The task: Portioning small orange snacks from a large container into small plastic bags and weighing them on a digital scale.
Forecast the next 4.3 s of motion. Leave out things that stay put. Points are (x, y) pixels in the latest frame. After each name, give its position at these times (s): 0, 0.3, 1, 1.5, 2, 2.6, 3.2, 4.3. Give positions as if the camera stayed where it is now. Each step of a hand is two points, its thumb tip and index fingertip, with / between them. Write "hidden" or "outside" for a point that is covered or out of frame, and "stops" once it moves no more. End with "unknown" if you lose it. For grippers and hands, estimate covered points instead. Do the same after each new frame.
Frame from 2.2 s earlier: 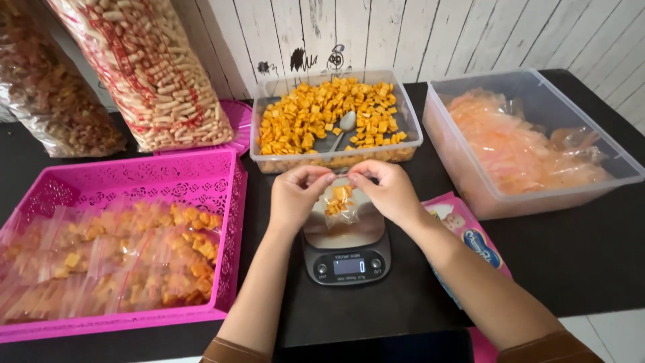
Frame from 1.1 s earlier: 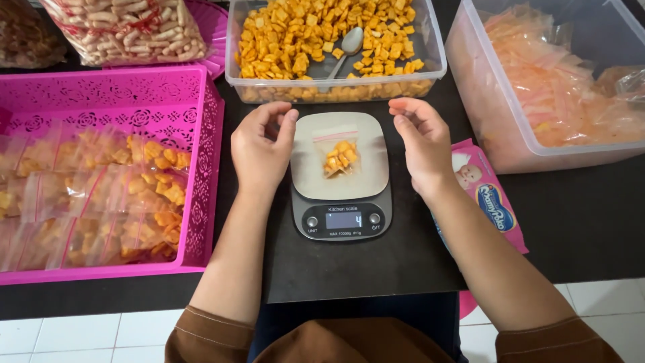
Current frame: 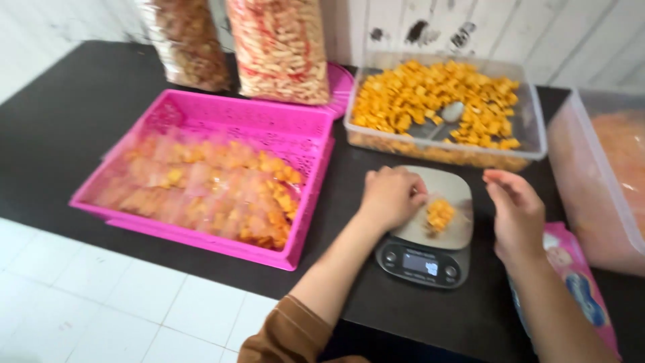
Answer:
small clear zip bag: (438, 212) (443, 218) (281, 142) (282, 168) hidden hidden hidden hidden
left hand: (424, 197)/(422, 196) (428, 200)/(419, 197) (282, 137)/(269, 116) (278, 165)/(275, 140) (380, 162)/(378, 148) (388, 139)/(394, 129) stops
right hand: (491, 186)/(490, 174) (494, 184)/(492, 171) (493, 183)/(488, 171) (493, 184)/(489, 171) (481, 182)/(480, 169) (544, 154)/(539, 143) (631, 166)/(628, 168) outside/(644, 153)

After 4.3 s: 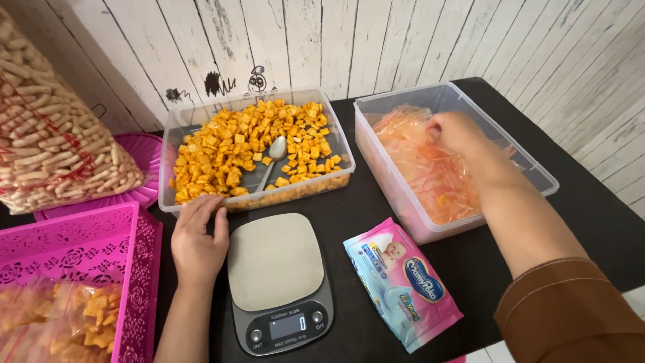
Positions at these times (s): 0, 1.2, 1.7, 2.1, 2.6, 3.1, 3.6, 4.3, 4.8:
small clear zip bag: hidden (259, 168) (234, 152) (239, 164) (224, 161) (222, 157) (223, 158) (231, 160) (224, 161)
metal spoon: (272, 162) (272, 162) (272, 162) (272, 162) (272, 158) (280, 147) (289, 136) (285, 116) (228, 128)
left hand: (222, 207)/(220, 197) (258, 165)/(255, 158) (245, 155)/(231, 161) (262, 177)/(240, 142) (246, 159)/(229, 140) (241, 156)/(226, 139) (241, 157)/(226, 140) (256, 166)/(236, 140) (253, 159)/(227, 136)
right hand: (429, 133)/(427, 131) (245, 155)/(234, 128) (252, 140)/(239, 141) (244, 159)/(234, 153) (271, 178)/(261, 183) (268, 128)/(265, 123) (290, 132)/(291, 121) (306, 96)/(317, 80) (236, 122)/(230, 110)

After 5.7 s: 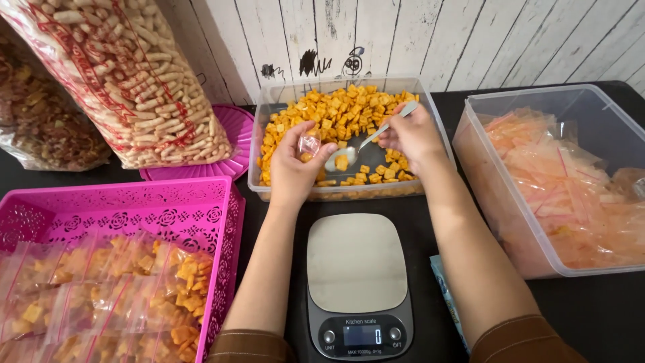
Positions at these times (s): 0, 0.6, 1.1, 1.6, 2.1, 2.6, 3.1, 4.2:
metal spoon: (372, 137) (365, 112) (388, 106) (358, 149) (366, 148) (377, 107) (380, 90) (396, 97)
left hand: (332, 145)/(307, 120) (346, 157)/(320, 126) (334, 142)/(307, 120) (333, 143)/(307, 120) (332, 143)/(306, 119) (343, 154)/(317, 123) (337, 147)/(309, 121) (337, 149)/(314, 122)
right hand: (391, 121)/(396, 113) (383, 96)/(389, 88) (410, 90)/(414, 82) (374, 132)/(379, 123) (381, 131)/(387, 121) (404, 87)/(410, 81) (407, 81)/(416, 67) (427, 77)/(435, 72)

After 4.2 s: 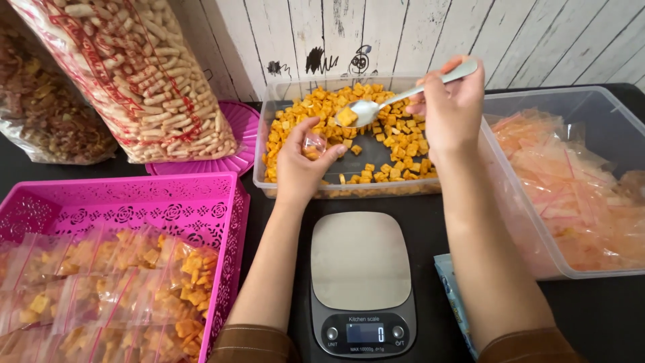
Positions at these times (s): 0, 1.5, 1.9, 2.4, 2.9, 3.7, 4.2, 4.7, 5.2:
small clear zip bag: (313, 146) (353, 231) (360, 268) (358, 264) (358, 264) (369, 276) (155, 232) (21, 210) (39, 233)
metal spoon: (403, 96) hidden (369, 162) stops
left hand: (342, 147)/(320, 120) (355, 192)/(353, 177) (338, 233)/(336, 222) (312, 225)/(306, 214) (315, 226)/(310, 216) (378, 253)/(364, 231) (122, 208)/(155, 207) outside outside
right hand: (435, 76)/(443, 70) (366, 206)/(364, 186) (370, 233)/(367, 225) (412, 218)/(407, 202) (415, 217)/(413, 203) (419, 217)/(418, 205) (430, 207)/(426, 196) (440, 204)/(435, 193) (438, 204)/(433, 193)

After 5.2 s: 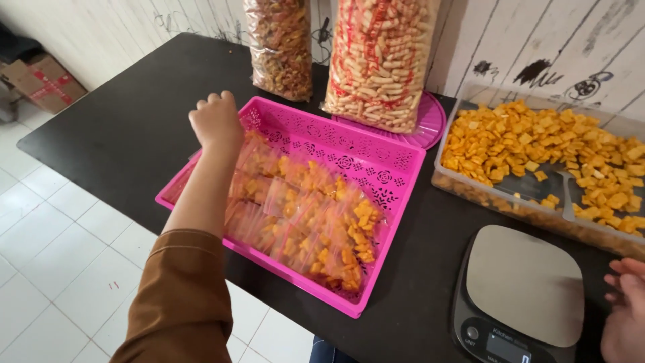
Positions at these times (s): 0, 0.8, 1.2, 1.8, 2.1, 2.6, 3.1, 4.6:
small clear zip bag: (250, 138) hidden hidden hidden hidden hidden (274, 137) (274, 137)
small clear zip bag: hidden hidden hidden hidden outside (606, 200) (553, 164) (514, 151)
left hand: (233, 125)/(227, 106) (536, 150)/(514, 143) (495, 184)/(495, 176) (499, 188)/(499, 182) (501, 190)/(502, 183) (608, 194)/(614, 169) (558, 170)/(537, 163) (535, 166)/(534, 122)
right hand: (626, 274)/(623, 261) (618, 288)/(605, 265) outside outside outside (612, 181)/(612, 150) (575, 158)/(587, 135) (571, 207)/(554, 195)

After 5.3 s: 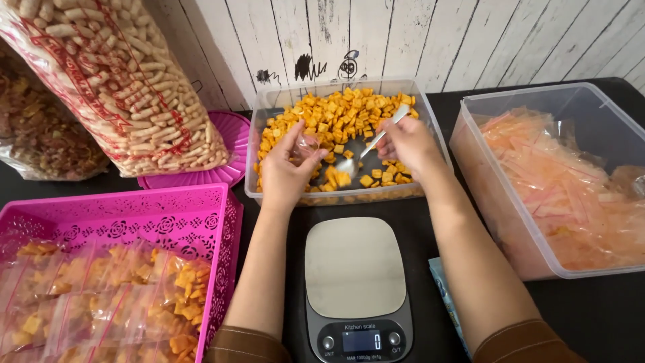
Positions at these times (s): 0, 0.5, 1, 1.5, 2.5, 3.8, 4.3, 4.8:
small clear zip bag: (303, 150) (315, 154) (312, 154) (307, 150) (316, 155) (304, 148) (312, 148) (307, 153)
metal spoon: (372, 144) (381, 115) (338, 132) (364, 141) (390, 116) (370, 151) (389, 112) (348, 116)
left hand: (330, 153)/(305, 122) (340, 165)/(314, 126) (341, 161)/(314, 124) (333, 152)/(308, 123) (344, 167)/(318, 126) (325, 148)/(301, 120) (337, 156)/(312, 121) (334, 152)/(310, 119)
right hand: (387, 121)/(382, 129) (410, 89)/(401, 98) (348, 119)/(342, 119) (379, 127)/(376, 131) (420, 88)/(413, 98) (382, 128)/(376, 135) (416, 89)/(408, 97) (367, 96)/(360, 100)

